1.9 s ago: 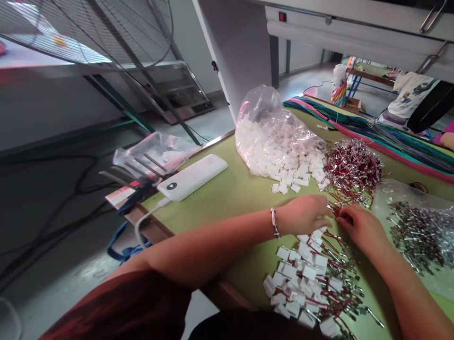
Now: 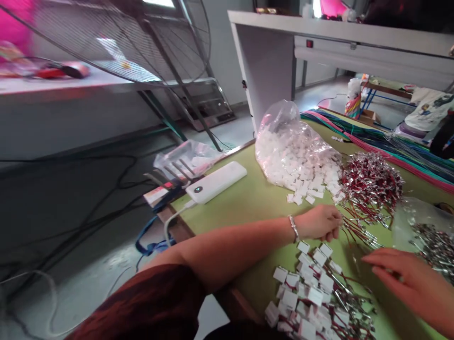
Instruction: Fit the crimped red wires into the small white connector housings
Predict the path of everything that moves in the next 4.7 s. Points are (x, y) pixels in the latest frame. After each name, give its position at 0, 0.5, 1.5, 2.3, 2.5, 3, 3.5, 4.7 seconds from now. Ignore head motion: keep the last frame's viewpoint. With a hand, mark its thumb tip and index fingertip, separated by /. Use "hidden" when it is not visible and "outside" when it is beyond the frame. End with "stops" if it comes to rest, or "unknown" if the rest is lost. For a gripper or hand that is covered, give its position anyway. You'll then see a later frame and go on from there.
white connector housing: hidden (319, 192) (344, 226) (340, 245) (340, 248) (334, 264) stops
crimped red wire: hidden (356, 235) (353, 233) (347, 247) (345, 250) (353, 275) (353, 275) hidden
crimped red wire: hidden hidden hidden hidden hidden (352, 226) (351, 228) (353, 235)
left hand: (343, 223)/(341, 229) (318, 208)/(321, 203) (350, 223)/(343, 225) (350, 249)/(343, 244) (352, 252)/(343, 246) (346, 260)/(341, 261) (321, 198)/(322, 197) (350, 233)/(350, 230)
right hand: (367, 267)/(356, 264) (359, 237)/(357, 238) (360, 237)/(354, 240) (347, 250)/(349, 262) (347, 252)/(348, 265) (353, 235)/(353, 239) (357, 231)/(355, 234) (352, 237)/(353, 251)

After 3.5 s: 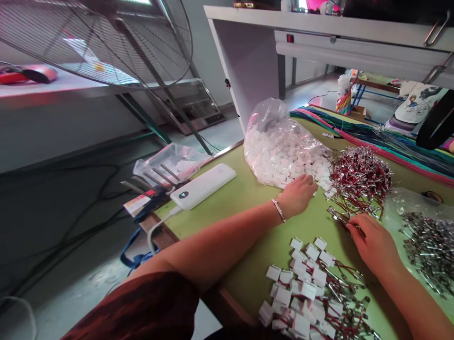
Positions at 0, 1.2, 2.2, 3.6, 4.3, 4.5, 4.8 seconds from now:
white connector housing: hidden (338, 224) hidden (329, 250) (329, 250) (329, 250) hidden
white connector housing: hidden hidden hidden (335, 218) (338, 228) (339, 229) (331, 248)
left hand: (313, 195)/(314, 194) (342, 228)/(342, 225) (333, 244)/(327, 246) (335, 220)/(342, 218) (340, 231)/(346, 230) (339, 230)/(343, 223) (305, 188)/(297, 185)
right hand: (350, 225)/(348, 228) (344, 231)/(346, 245) (341, 227)/(344, 232) (346, 230)/(345, 242) (343, 234)/(347, 249) (342, 236)/(350, 255) (340, 234)/(343, 246)

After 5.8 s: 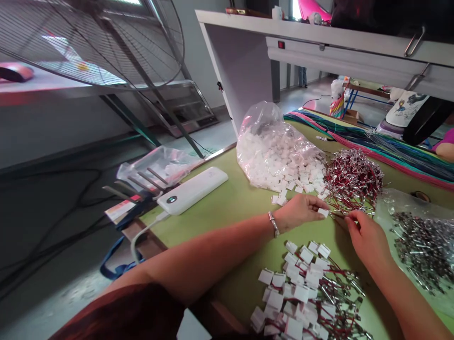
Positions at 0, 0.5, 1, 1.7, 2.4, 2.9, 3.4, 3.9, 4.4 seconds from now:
white connector housing: (323, 212) (326, 216) (331, 226) (334, 233) (329, 242) (328, 236) (324, 238) (321, 240) (321, 240)
white connector housing: hidden hidden (302, 198) (302, 198) (302, 198) (302, 198) (302, 198) (310, 198) (326, 218)
crimped red wire: (339, 215) (334, 225) (337, 229) (340, 238) (336, 242) (334, 236) hidden hidden hidden
left hand: (325, 218)/(329, 211) (328, 222)/(332, 214) (332, 233)/(337, 229) (334, 237)/(336, 240) (334, 239)/(332, 244) (330, 233)/(330, 238) unknown
right hand: (347, 220)/(346, 222) (337, 231)/(334, 238) (336, 229)/(342, 245) (338, 235)/(345, 251) (337, 240)/(343, 256) (335, 237)/(343, 254) (340, 224)/(341, 227) (344, 227)/(343, 232) (341, 227)/(336, 227)

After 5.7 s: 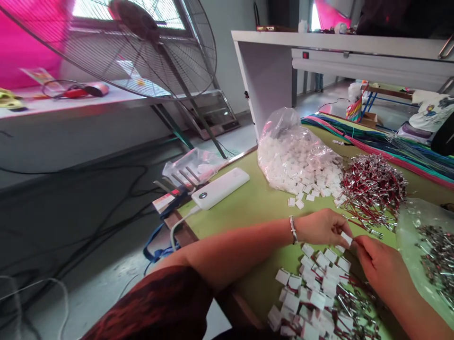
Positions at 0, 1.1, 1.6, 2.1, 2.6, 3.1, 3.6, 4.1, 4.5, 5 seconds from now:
white connector housing: (346, 238) (341, 230) (341, 230) (341, 230) hidden hidden hidden hidden hidden hidden
white connector housing: hidden (330, 207) (329, 210) (342, 216) (344, 226) (345, 235) (341, 231) (341, 231) hidden hidden
white connector housing: hidden hidden hidden hidden hidden hidden (317, 220) (339, 220) (342, 227) (343, 239)
crimped red wire: (353, 241) (354, 251) (354, 251) (354, 251) hidden hidden hidden hidden hidden hidden
crimped red wire: hidden (355, 223) (351, 225) (353, 229) (352, 231) (351, 241) (353, 250) (353, 250) hidden hidden
crimped red wire: hidden hidden hidden hidden hidden (366, 232) (352, 224) (354, 230) (354, 231) (351, 237)
left hand: (349, 246)/(349, 235) (329, 207)/(328, 209) (328, 211)/(333, 212) (348, 217)/(345, 216) (352, 231)/(346, 225) (354, 243)/(348, 235) (317, 231)/(317, 221) (341, 215)/(342, 216) (347, 222)/(344, 224) (352, 239)/(346, 239)
right hand: (355, 244)/(353, 250) (364, 231)/(362, 234) (361, 235)/(354, 234) (360, 235)/(357, 236) (360, 237)/(356, 239) (354, 245)/(353, 254) (359, 229)/(359, 231) (358, 234)/(357, 243) (358, 233)/(358, 248) (352, 239)/(354, 254)

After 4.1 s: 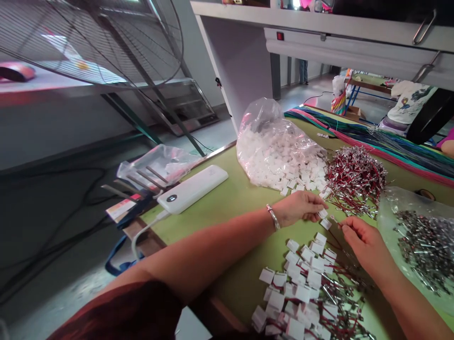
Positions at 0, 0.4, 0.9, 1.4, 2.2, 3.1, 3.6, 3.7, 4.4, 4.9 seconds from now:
white connector housing: (323, 213) (326, 220) (328, 232) (319, 242) hidden hidden hidden hidden hidden hidden
left hand: (325, 209)/(326, 210) (331, 215)/(328, 217) (336, 232)/(331, 231) (333, 230)/(325, 239) (349, 262)/(343, 267) (343, 210)/(341, 217) (349, 219)/(350, 224) (348, 218)/(349, 224) (341, 207)/(341, 214) (342, 208)/(340, 215)
right hand: (342, 226)/(341, 235) (341, 225)/(342, 239) (336, 231)/(339, 245) (327, 244)/(325, 252) (348, 214)/(347, 213) (435, 232)/(429, 229) (432, 240)/(438, 241) (431, 239)/(435, 242) (384, 226)/(381, 228) (393, 224)/(390, 223)

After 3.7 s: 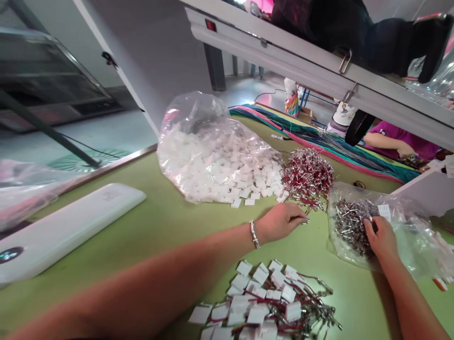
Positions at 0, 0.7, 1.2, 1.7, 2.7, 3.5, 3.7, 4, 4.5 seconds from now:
crimped red wire: hidden (299, 207) (298, 207) (290, 196) (309, 219) (307, 221) (305, 231) (306, 227) (285, 251)
small metal terminal: hidden hidden (337, 211) (327, 218) (313, 220) (311, 220) (308, 232) (312, 229) (307, 257)
left hand: (304, 219)/(306, 224) (298, 209)/(298, 216) (298, 210)/(297, 217) (299, 197)/(294, 200) (303, 219)/(304, 224) (305, 220)/(302, 230) (299, 233)/(299, 238) (310, 227)/(301, 226) (292, 210)/(290, 214)
right hand: (364, 219)/(367, 221) (333, 217)/(332, 219) (339, 214)/(338, 213) (329, 222)/(325, 221) (315, 222)/(311, 223) (312, 222)/(310, 226) (310, 230)/(313, 243) (314, 231)/(314, 241) (335, 217)/(332, 220)

